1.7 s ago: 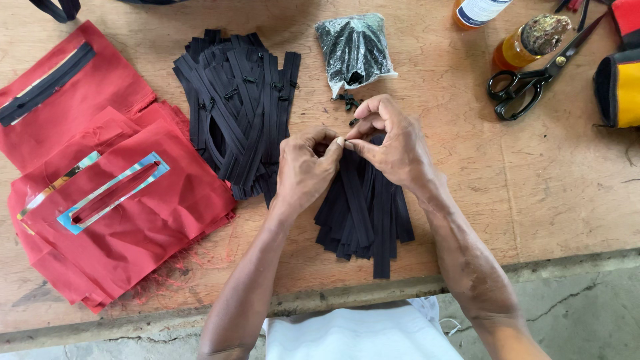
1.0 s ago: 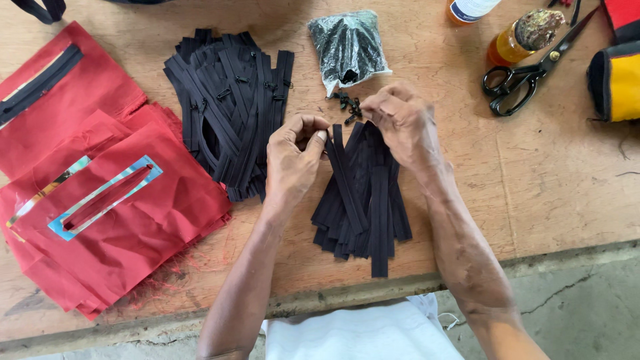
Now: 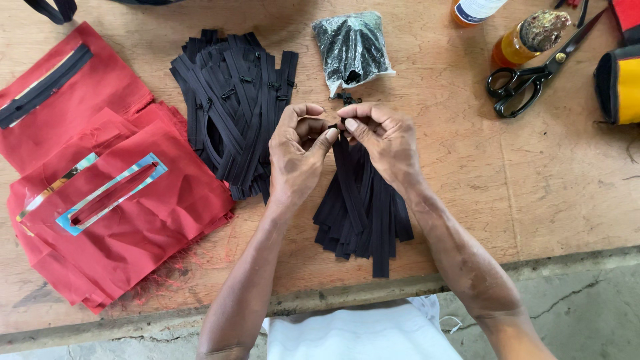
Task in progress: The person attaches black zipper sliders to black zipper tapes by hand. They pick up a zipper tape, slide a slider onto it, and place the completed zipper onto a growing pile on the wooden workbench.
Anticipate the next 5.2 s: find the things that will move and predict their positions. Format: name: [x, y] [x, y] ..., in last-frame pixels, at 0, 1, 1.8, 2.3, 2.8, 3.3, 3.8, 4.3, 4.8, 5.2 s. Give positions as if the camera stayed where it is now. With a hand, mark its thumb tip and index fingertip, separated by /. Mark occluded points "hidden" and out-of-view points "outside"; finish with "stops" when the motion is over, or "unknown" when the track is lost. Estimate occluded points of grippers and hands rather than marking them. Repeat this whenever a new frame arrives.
left hand: [335, 131]/[320, 112] [336, 130]/[319, 112] [334, 131]/[334, 118] [339, 133]/[340, 119] [339, 134]/[340, 120] [341, 135]/[344, 122] [343, 137]/[345, 122] [344, 137]/[345, 124] stops
right hand: [347, 122]/[342, 112] [347, 126]/[342, 116] [350, 132]/[347, 130] [355, 138]/[350, 135] stops

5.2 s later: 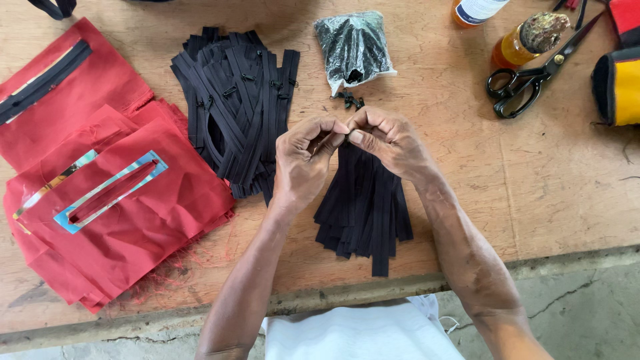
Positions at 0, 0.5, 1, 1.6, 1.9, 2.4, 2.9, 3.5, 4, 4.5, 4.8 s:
small black zipper slider: [347, 134] [348, 130] [348, 129] [349, 129] [348, 130] [348, 130] [348, 130] [346, 131] [343, 135] [329, 140] [330, 145]
left hand: [343, 135]/[346, 127] [344, 136]/[338, 116] [342, 136]/[345, 120] [344, 138]/[344, 117] [343, 138]/[343, 125] [344, 138]/[345, 127] [344, 138]/[345, 124] [345, 138]/[337, 114] [337, 133]/[336, 127] [324, 124]/[326, 128] [329, 126]/[331, 128]
right hand: [352, 137]/[349, 134] [354, 134]/[355, 132] [357, 134]/[353, 132] [358, 134]/[352, 131] [357, 135]/[351, 132] [354, 136]/[351, 133] [357, 136]/[353, 132] [354, 136]/[351, 132] [348, 139]/[350, 137] [331, 145]/[335, 124] [333, 149]/[337, 126]

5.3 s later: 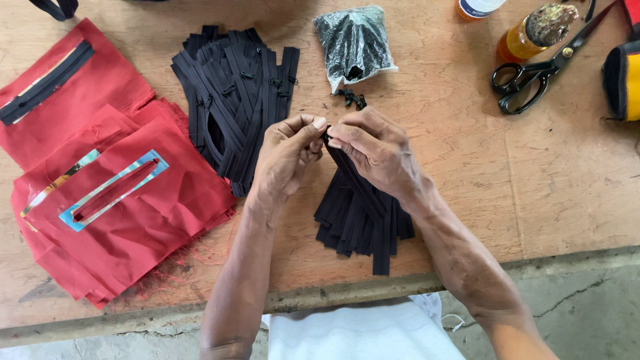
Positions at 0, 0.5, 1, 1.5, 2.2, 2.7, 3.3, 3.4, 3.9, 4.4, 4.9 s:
black zipper tape: [356, 178] [342, 168] [342, 162] [340, 155] [297, 155] [267, 155] stops
black zipper tape: [382, 225] [382, 225] [382, 225] [382, 225] [382, 225] [381, 218] [389, 202] [386, 205] [368, 186] [352, 182] [357, 188]
small black zipper slider: [328, 139] [331, 132] [344, 125] [335, 129] [298, 110] [271, 96] stops
left hand: [320, 121]/[324, 128] [301, 107]/[322, 115] [315, 113]/[335, 123] [330, 126]/[326, 115] [270, 129]/[269, 95] [369, 178]/[377, 157] [372, 168]/[367, 156] [377, 182]/[371, 158] [347, 150]/[348, 136] [338, 140]/[339, 139] [345, 142]/[347, 144]
right hand: [329, 143]/[332, 132] [334, 130]/[338, 136] [350, 119]/[351, 124] [340, 132]/[344, 129] [384, 155]/[385, 146] [373, 194]/[392, 172] [384, 178]/[395, 162] [374, 178]/[385, 164] [369, 146]/[367, 135] [349, 141]/[347, 135] [351, 151]/[352, 146]

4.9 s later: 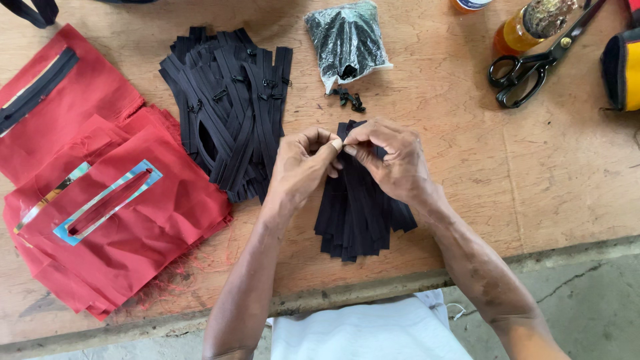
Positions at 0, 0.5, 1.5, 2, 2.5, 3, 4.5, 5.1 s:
left hand: [341, 140]/[344, 142] [334, 135]/[336, 130] [340, 135]/[331, 122] [342, 135]/[326, 118] [337, 132]/[331, 115] [332, 130]/[332, 115] [342, 136]/[343, 118] [342, 137]/[344, 129]
right hand: [348, 149]/[349, 144] [373, 104]/[370, 102] [351, 129]/[350, 121] [351, 125]/[347, 119] [357, 123]/[352, 99] [356, 131]/[351, 133] [356, 131]/[353, 130] [350, 135]/[350, 134]

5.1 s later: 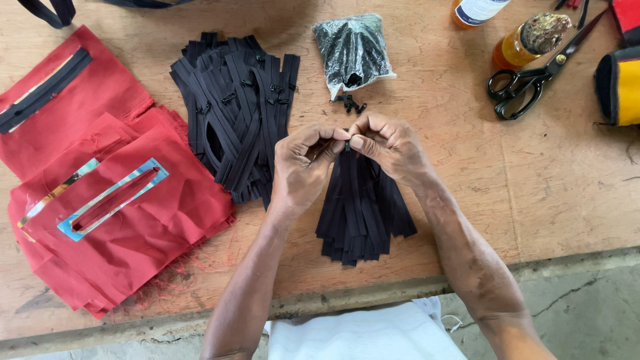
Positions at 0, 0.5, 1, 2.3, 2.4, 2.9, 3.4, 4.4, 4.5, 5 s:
black zipper tape: [350, 187] [350, 185] [352, 183] [339, 179] [339, 179] [335, 182] [315, 126] [266, 154] stops
black zipper tape: hidden hidden hidden hidden hidden hidden [363, 187] [355, 184] [353, 184] [347, 187]
small black zipper slider: [348, 142] [347, 136] [346, 137] [337, 141] [338, 140] [330, 150] [310, 133] [268, 96] stops
left hand: [344, 143]/[346, 136] [344, 143]/[338, 123] [338, 136]/[338, 127] [298, 114]/[330, 131] [299, 113]/[331, 130] [328, 128]/[330, 130] [313, 124]/[315, 113] [356, 151]/[353, 128] [351, 149]/[347, 130] [343, 138]/[343, 137]
right hand: [352, 142]/[352, 141] [351, 138]/[352, 135] [352, 138]/[352, 136] [343, 137]/[345, 139] [342, 136]/[345, 138] [329, 152]/[334, 146] [369, 111]/[365, 109] [351, 138]/[354, 120] [351, 136]/[351, 125] [349, 143]/[348, 136]

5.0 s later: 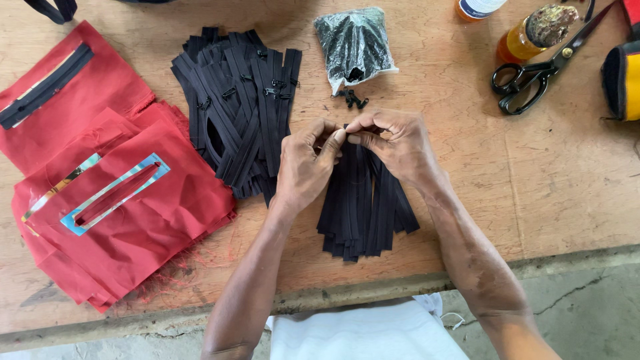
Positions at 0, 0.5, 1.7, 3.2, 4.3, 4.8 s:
small black zipper slider: hidden hidden [360, 106] [346, 126] [339, 124] [338, 124]
left hand: [345, 134]/[345, 132] [322, 118]/[325, 125] [332, 129]/[336, 123] [340, 131]/[326, 108] [337, 131]/[333, 115] [337, 129]/[336, 114]
right hand: [352, 138]/[350, 132] [344, 141]/[346, 130] [361, 108]/[359, 102] [353, 123]/[349, 118] [362, 129]/[357, 126] [355, 128]/[350, 127]

